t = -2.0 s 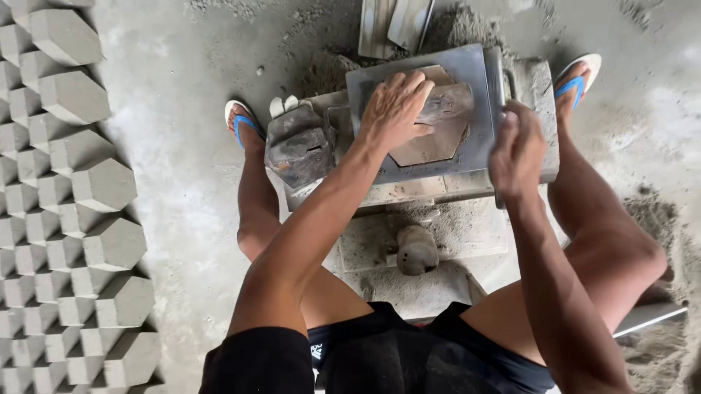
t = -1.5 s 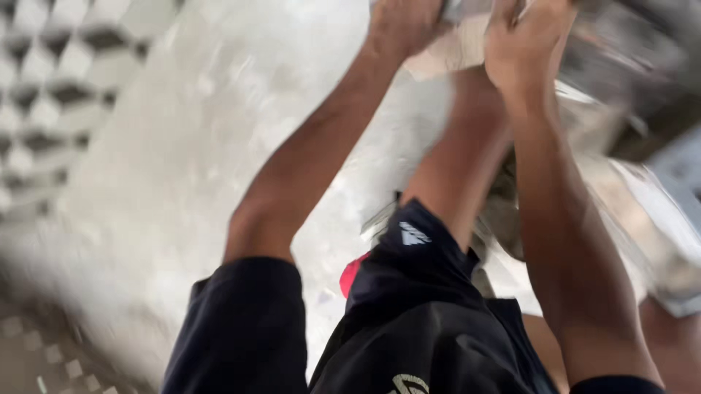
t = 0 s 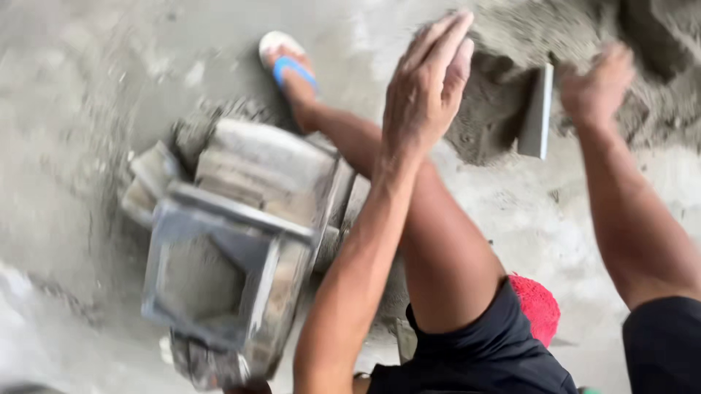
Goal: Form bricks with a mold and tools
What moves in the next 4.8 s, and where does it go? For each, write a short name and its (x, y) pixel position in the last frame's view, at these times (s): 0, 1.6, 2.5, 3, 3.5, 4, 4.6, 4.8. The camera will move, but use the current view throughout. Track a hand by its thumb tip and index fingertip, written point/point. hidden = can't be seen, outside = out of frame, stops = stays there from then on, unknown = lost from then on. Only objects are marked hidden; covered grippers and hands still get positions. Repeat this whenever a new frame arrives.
large metal scraper plate: (537, 112) (308, 91) (199, 245) (230, 275) (200, 160) (231, 208) (229, 223) (212, 173)
left hand: (460, 52)/(463, 13) (137, 270)/(129, 231) (155, 370)/(130, 362) outside/(143, 393) (164, 312)/(141, 305) (172, 313)/(150, 303) (176, 302)/(147, 297) (167, 303)/(138, 298)
right hand: (567, 59)/(593, 49) (318, 137)/(346, 144) (155, 258)/(155, 249) (187, 302)/(160, 290) (166, 148)/(159, 153) (231, 230)/(226, 220) (207, 243)/(198, 197) (185, 185)/(204, 173)

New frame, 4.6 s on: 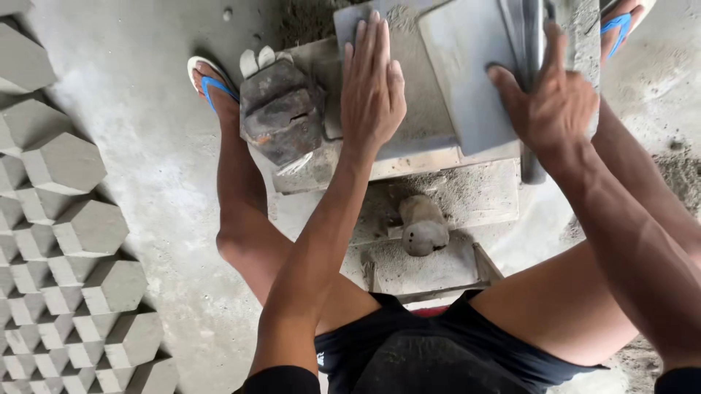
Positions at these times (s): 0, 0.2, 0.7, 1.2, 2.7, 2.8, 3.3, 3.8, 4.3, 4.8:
metal pipe: (533, 159) (533, 159) (533, 159) (533, 159) (533, 159) (533, 159) (546, 77) (549, 82) outside (499, 86)
dark hexagonal press lid with handle: (282, 113) (282, 113) (282, 113) (282, 113) (308, 113) (302, 121) (424, 79) (438, 79) (439, 75) (440, 81)
large metal scraper plate: (482, 71) (560, 23) (420, 72) outside hidden hidden hidden hidden outside outside
left hand: (393, 63)/(383, 22) (396, 53)/(387, 12) (411, 58)/(388, 15) outside (330, 122)/(299, 96) (321, 122)/(288, 106) (462, 100)/(431, 64) (482, 91)/(453, 61) (484, 91)/(462, 48) (452, 138)/(405, 54)
right hand: (492, 66)/(555, 27) (585, 6)/(608, 23) (424, 79)/(433, 99) outside (346, 119)/(346, 115) (392, 111)/(384, 102) (574, 97)/(565, 95) (579, 92)/(571, 82) (692, 37)/outside (465, 108)/(486, 106)

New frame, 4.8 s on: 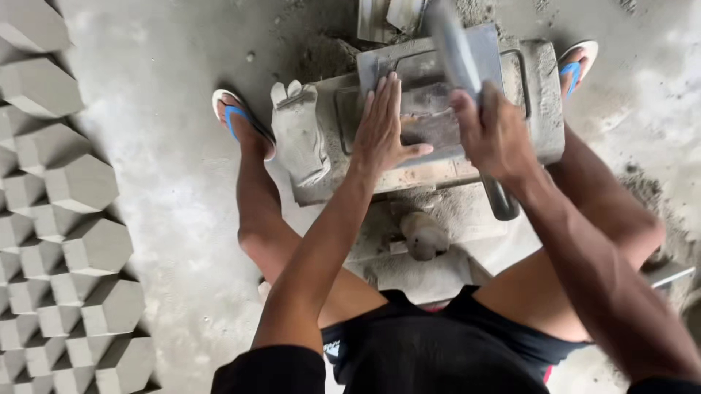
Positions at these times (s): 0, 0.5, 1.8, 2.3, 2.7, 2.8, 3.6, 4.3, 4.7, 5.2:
steel hexagon brick mold: (430, 93) (430, 93) (430, 93) (441, 121) (432, 120) (441, 188) (425, 227) (413, 226) stops
metal pipe: (473, 107) (456, 134) (544, 94) (538, 157) stops
dark hexagonal press lid with handle: (427, 109) (430, 103) (424, 115) (437, 144) (424, 122) (436, 198) (447, 302) (446, 249) (348, 167) (308, 132)
left hand: (439, 152)/(400, 85) (438, 159)/(400, 89) (333, 96)/(337, 114) (346, 172)/(352, 173) (250, 89)/(247, 97) (353, 144)/(344, 142) (359, 227)/(359, 227) (448, 274)/(443, 244) (354, 182)/(340, 156) (334, 167)/(321, 151)
right hand: (448, 126)/(464, 125) (467, 119)/(475, 144) (539, 95)/(553, 69) (488, 50)/(493, 65) (518, 119)/(509, 125) (509, 194)/(490, 188) (487, 218)/(477, 223) (461, 273)/(452, 250) (355, 178)/(340, 160) (406, 153)/(397, 138)

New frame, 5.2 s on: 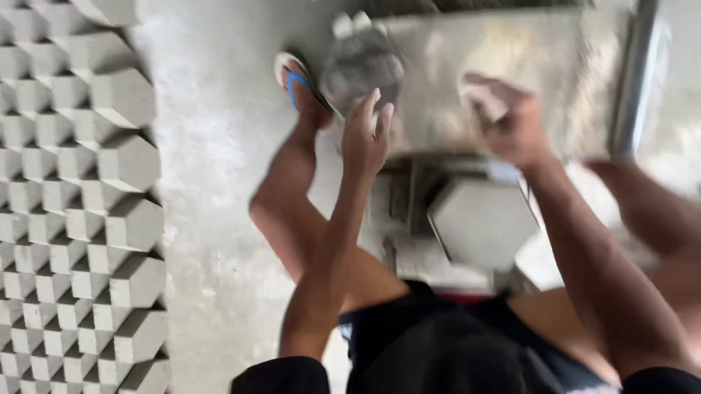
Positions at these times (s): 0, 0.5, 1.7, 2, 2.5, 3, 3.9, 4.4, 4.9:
hexagonal cement brick: (482, 222) (474, 224) hidden outside (116, 20) (136, 30) hidden hidden hidden
black hexagonal base plate: hidden hidden hidden hidden hidden hidden outside outside (492, 246)
left hand: (386, 108)/(374, 91) (410, 193)/(435, 203) unknown
right hand: (473, 103)/(466, 84) (526, 201)/(505, 204) unknown

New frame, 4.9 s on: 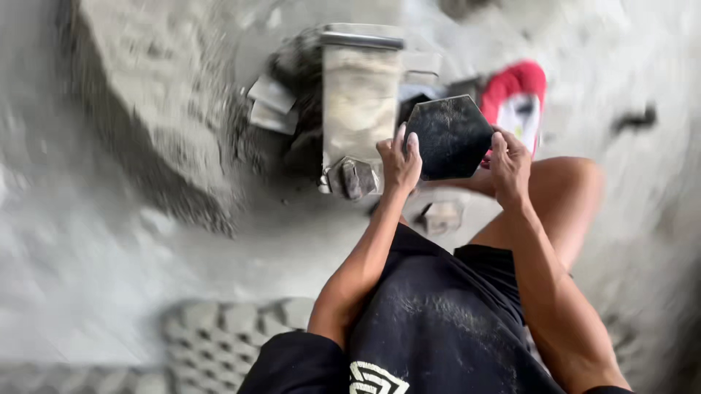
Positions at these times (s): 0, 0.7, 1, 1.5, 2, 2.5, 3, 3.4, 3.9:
steel hexagon brick mold: (419, 90) (419, 90) (419, 90) (449, 117) (404, 101) (351, 100) (357, 97) stops
black hexagonal base plate: (449, 137) (373, 93) (351, 100) stops
left hand: (415, 137)/(405, 125) (366, 112)/(359, 124) (363, 127)/(353, 135) (429, 163)/(431, 166) (386, 164)/(388, 163) (348, 136)/(336, 146) (357, 126)/(343, 140) (391, 114)/(377, 115) (433, 106)/(413, 102)
right hand: (498, 136)/(490, 130) (378, 66)/(375, 67) (385, 70)/(384, 71) (447, 62)/(448, 64) (401, 36)/(405, 46) (347, 41)/(352, 47) (351, 29)/(359, 30) (397, 72)/(391, 63) (406, 104)/(411, 122)

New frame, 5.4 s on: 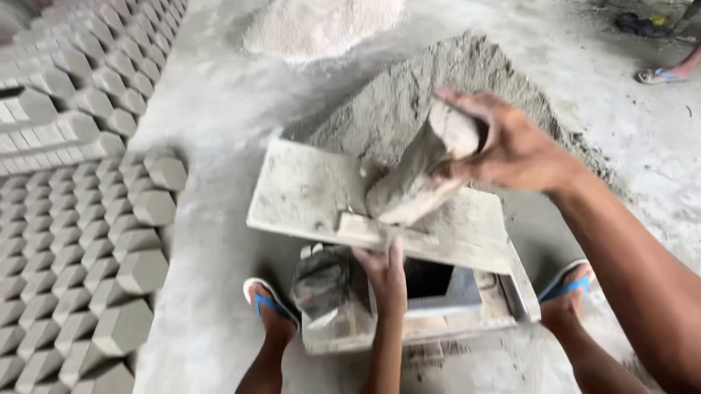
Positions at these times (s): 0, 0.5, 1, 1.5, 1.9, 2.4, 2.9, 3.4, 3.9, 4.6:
wooden board stand with post: (389, 197) (431, 122) (419, 160) (397, 148) (397, 148) hidden hidden hidden hidden hidden
small cement-coated scraper: (376, 197) (376, 197) (376, 197) (376, 197) (385, 187) (381, 224) (375, 281) (403, 375) (415, 364) (433, 292)
small metal scraper: (397, 196) (397, 196) (397, 196) (397, 196) (398, 200) (463, 287) outside outside outside (500, 391)
left hand: (390, 241)/(350, 242) (425, 129)/(438, 104) (413, 172)/(417, 156) (365, 208)/(364, 212) (375, 191)/(372, 190) (400, 219)/(390, 191) (404, 311)/(404, 297) (409, 385)/(394, 363) (414, 382)/(409, 362) (415, 323)/(396, 305)
right hand: (456, 175)/(434, 97) (483, 135)/(494, 121) (452, 187)/(446, 178) (393, 199)/(391, 197) (414, 192)/(411, 191) (467, 217)/(472, 225) outside (485, 380)/(487, 380) (512, 387)/(518, 390) (500, 385)/(503, 383)

